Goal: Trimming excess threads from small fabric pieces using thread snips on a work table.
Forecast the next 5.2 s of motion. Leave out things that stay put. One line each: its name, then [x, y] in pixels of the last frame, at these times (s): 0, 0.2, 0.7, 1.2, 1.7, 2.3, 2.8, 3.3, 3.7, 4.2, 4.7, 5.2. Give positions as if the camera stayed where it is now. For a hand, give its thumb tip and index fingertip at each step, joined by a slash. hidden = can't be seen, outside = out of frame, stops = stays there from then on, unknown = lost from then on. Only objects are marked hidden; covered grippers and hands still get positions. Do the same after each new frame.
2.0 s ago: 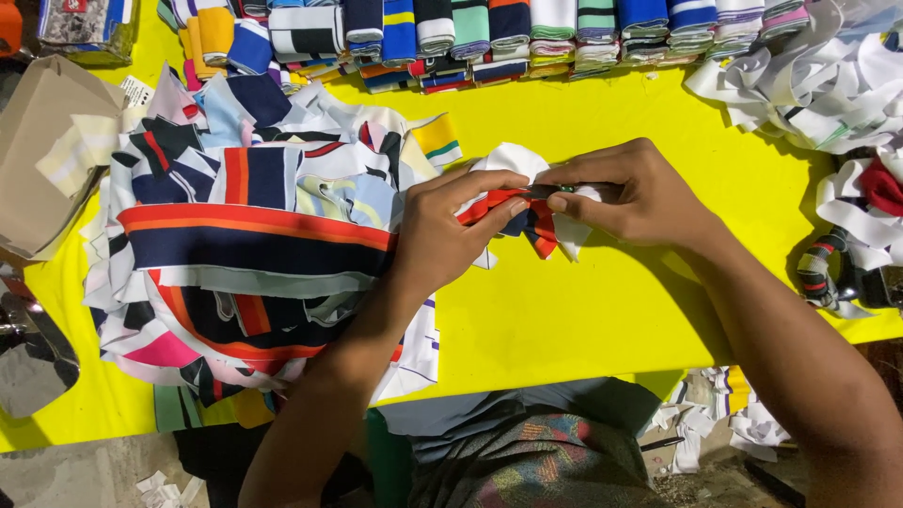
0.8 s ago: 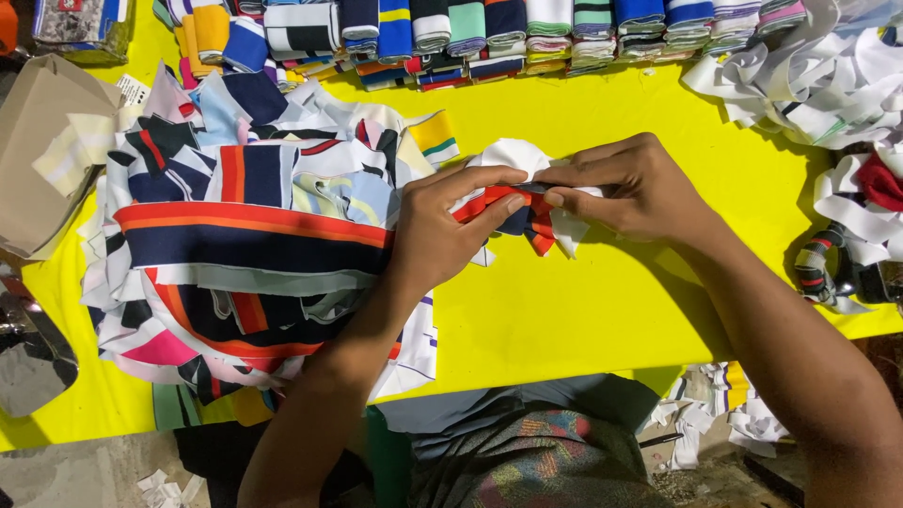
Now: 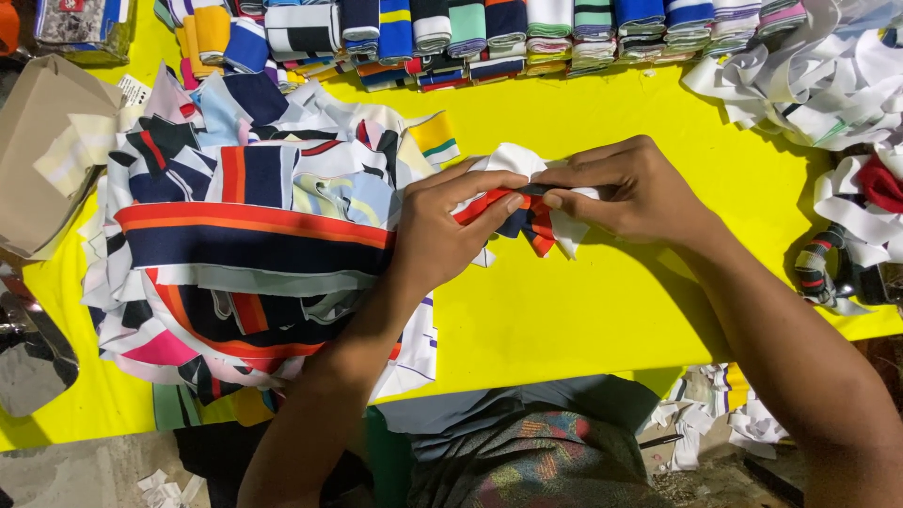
left hand: [522, 202]/[525, 175] [522, 202]/[525, 175] [521, 203]/[525, 172] [524, 202]/[526, 171] [524, 203]/[527, 169] [524, 206]/[526, 172] [524, 205]/[527, 171] [526, 205]/[531, 170] [527, 206]/[534, 167] [526, 208]/[532, 162] [505, 189]/[521, 171] [513, 196]/[519, 179]

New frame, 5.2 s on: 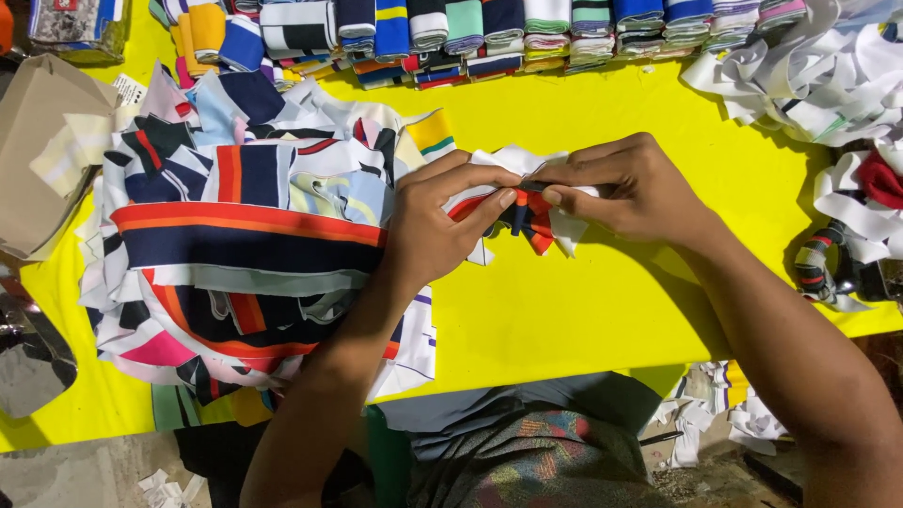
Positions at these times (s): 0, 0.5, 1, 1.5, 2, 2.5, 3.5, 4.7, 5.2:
black thread snips: [542, 186] [540, 191] [537, 195] [538, 197] [537, 200] [538, 200] [535, 204] [533, 206] [550, 197]
left hand: [512, 194]/[517, 177] [516, 202]/[518, 176] [516, 207]/[522, 176] [511, 208]/[517, 188] [512, 211]/[522, 188] [511, 213]/[519, 186] [518, 215]/[525, 189] [519, 218]/[528, 189] [510, 219]/[520, 182]
right hand: [543, 186]/[522, 177] [542, 191]/[520, 178] [545, 197]/[519, 182] [541, 198]/[517, 184] [541, 202]/[519, 188] [543, 203]/[524, 187] [538, 205]/[516, 189] [537, 207]/[516, 192] [553, 208]/[530, 185]

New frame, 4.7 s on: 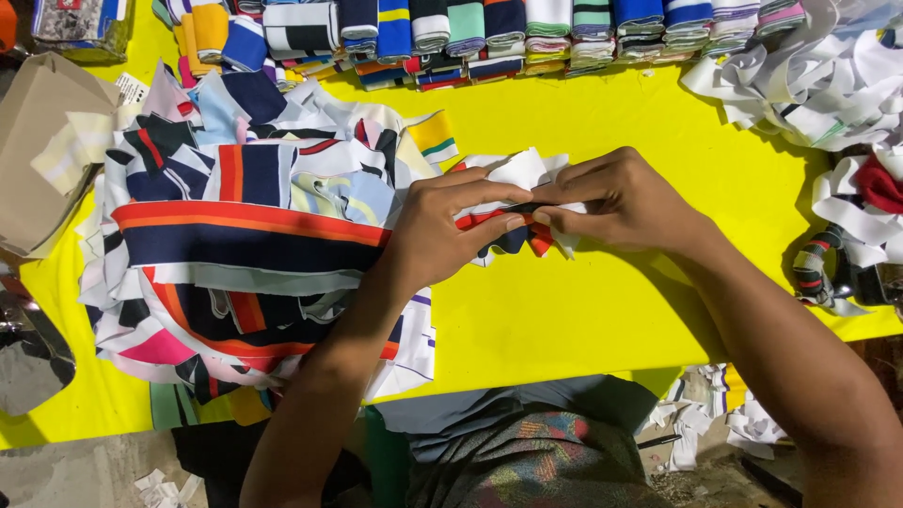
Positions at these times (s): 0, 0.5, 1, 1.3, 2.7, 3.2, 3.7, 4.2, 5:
black thread snips: [533, 207] [550, 199] [575, 178] [576, 176] [580, 166] [578, 159] [592, 149] [566, 163] [538, 191]
left hand: [519, 220]/[528, 191] [511, 221]/[521, 183] [503, 209]/[521, 189] [514, 204]/[514, 176] [498, 200]/[523, 206] [514, 206]/[535, 197] [512, 202]/[523, 181] [507, 194]/[514, 172] [507, 195]/[514, 171]
right hand: [537, 209]/[516, 193] [553, 210]/[530, 187] [569, 194]/[533, 145] [553, 211]/[549, 199] [550, 192]/[551, 198] [549, 180]/[543, 185] [553, 158]/[547, 131] [563, 181]/[557, 170] [552, 204]/[534, 185]

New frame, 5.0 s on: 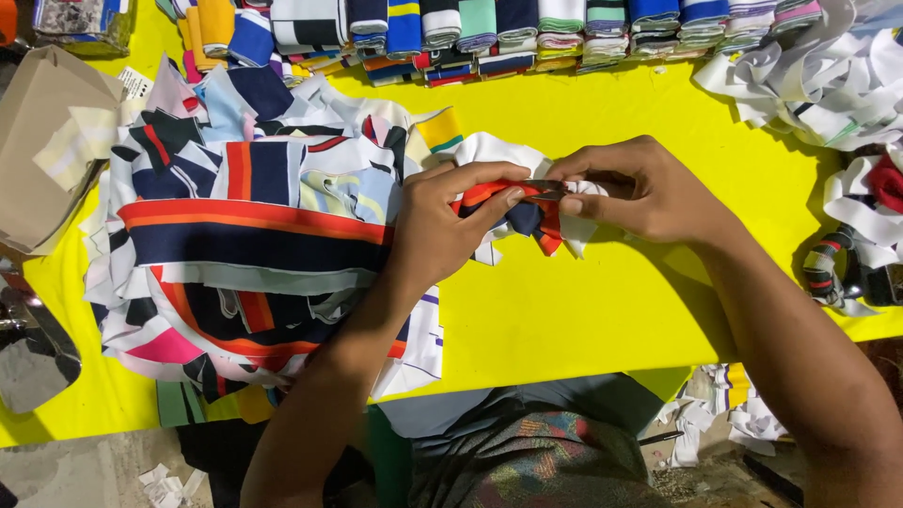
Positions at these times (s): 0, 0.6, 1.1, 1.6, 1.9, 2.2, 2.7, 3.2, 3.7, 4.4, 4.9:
left hand: [517, 194]/[525, 169] [520, 198]/[527, 168] [524, 201]/[531, 173] [525, 198]/[532, 170] [525, 199]/[533, 168] [529, 199]/[534, 170] [528, 198]/[533, 167] [528, 201]/[531, 167] stops
right hand: [563, 202]/[544, 183] [563, 200]/[543, 183] [550, 197]/[534, 178] [551, 191]/[534, 177] [552, 192]/[533, 175] stops

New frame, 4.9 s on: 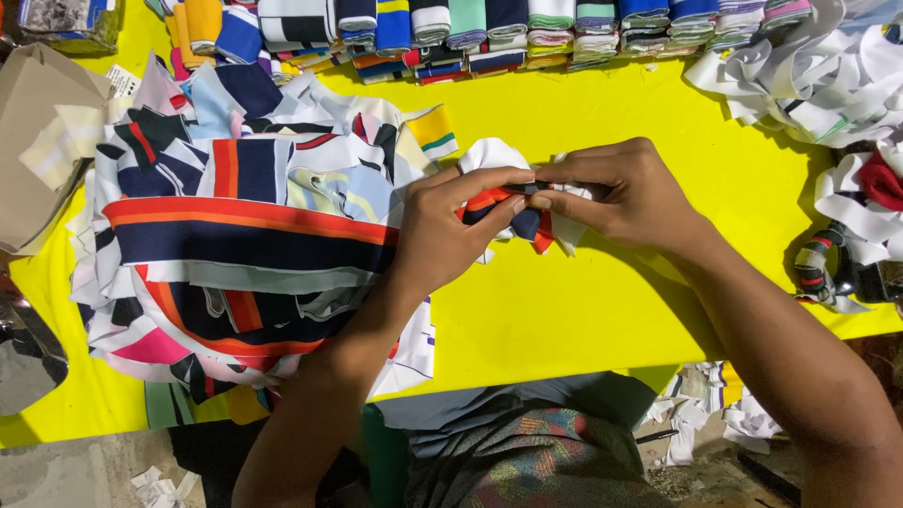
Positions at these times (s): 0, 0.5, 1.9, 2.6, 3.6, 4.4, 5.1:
black thread snips: [533, 188] [534, 188] [534, 188] [587, 164] [613, 151] [598, 156] [598, 156]
left hand: [524, 200]/[529, 167] [523, 201]/[529, 167] [522, 203]/[529, 166] [531, 210]/[539, 177] [478, 177]/[436, 184] [502, 191]/[513, 159] [501, 181]/[508, 145]
right hand: [535, 193]/[520, 174] [535, 193]/[526, 176] [536, 195]/[533, 185] [544, 201]/[527, 147] [581, 176]/[575, 174] [561, 174]/[558, 182] [556, 173]/[549, 175]

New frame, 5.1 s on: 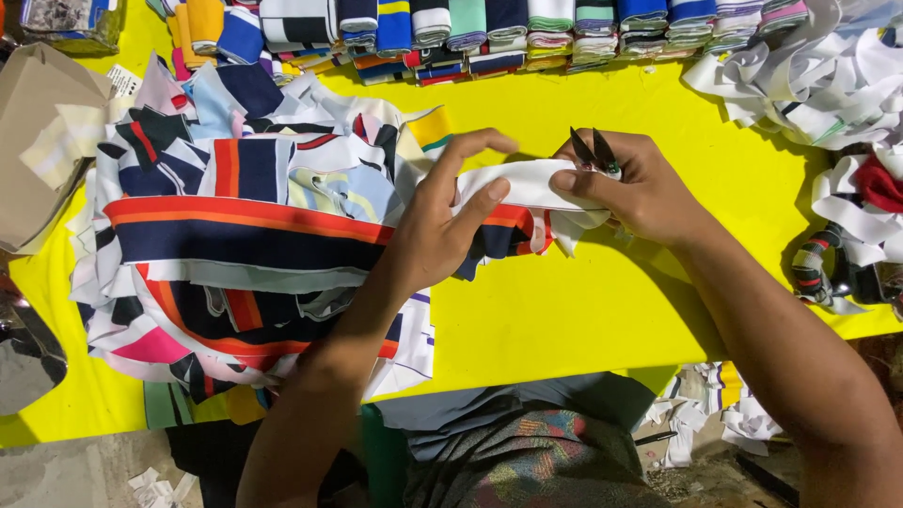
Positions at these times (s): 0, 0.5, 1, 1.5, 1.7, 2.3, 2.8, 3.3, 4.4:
black thread snips: [598, 157] [595, 157] [590, 149] [542, 190] [536, 197] stops
left hand: [502, 181]/[509, 145] [514, 217]/[523, 193] [510, 210]/[520, 198] [502, 200]/[509, 181] [502, 201]/[509, 179] [503, 204]/[509, 175] [513, 207]/[522, 179] [523, 208]/[528, 178] [527, 213]/[532, 182]
right hand: [556, 173]/[550, 176] [555, 177]/[551, 182] [554, 165]/[546, 155] [561, 200]/[545, 187] [549, 203]/[532, 188] [550, 199]/[532, 186] [545, 197]/[530, 186] [544, 193]/[526, 185] [544, 198]/[519, 187]

